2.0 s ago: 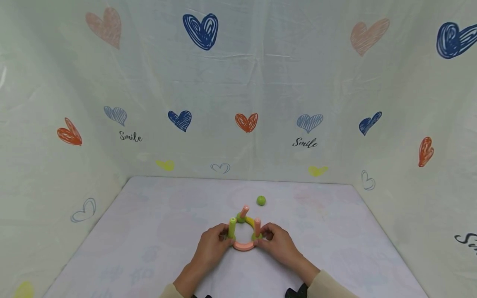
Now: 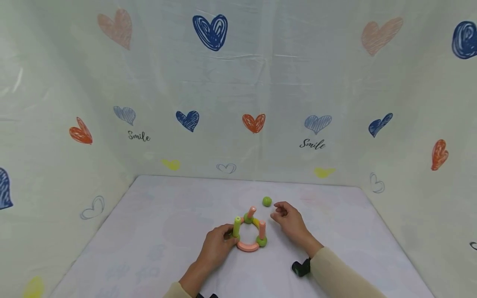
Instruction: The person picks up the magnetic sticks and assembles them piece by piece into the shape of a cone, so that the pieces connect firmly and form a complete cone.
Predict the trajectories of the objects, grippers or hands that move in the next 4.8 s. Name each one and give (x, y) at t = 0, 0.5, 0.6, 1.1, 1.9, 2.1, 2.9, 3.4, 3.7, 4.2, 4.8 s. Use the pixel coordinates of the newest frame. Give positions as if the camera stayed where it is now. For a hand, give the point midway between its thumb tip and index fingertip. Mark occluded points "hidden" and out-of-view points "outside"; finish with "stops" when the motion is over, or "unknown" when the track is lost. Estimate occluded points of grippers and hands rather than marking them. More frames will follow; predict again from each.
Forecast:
green magnetic ball: (267, 201) (267, 201) (266, 201) (266, 200) (269, 198) (267, 198) (255, 207) (249, 203) (248, 202) (247, 205) (246, 208)
right hand: (271, 212) (267, 202) (266, 202) (266, 201) (265, 199) (263, 198) (251, 209) (246, 205) (244, 205) (244, 206) (243, 210)

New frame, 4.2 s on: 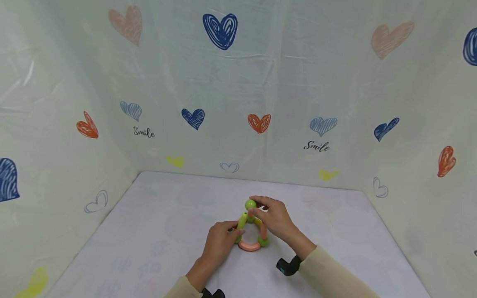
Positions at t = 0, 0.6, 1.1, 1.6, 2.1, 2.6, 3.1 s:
left hand: (240, 230) (242, 228) (242, 228) (242, 214) (250, 208) (250, 208) (253, 210)
right hand: (247, 206) (246, 210) (247, 210) (261, 212) (263, 233) (259, 232) (257, 231)

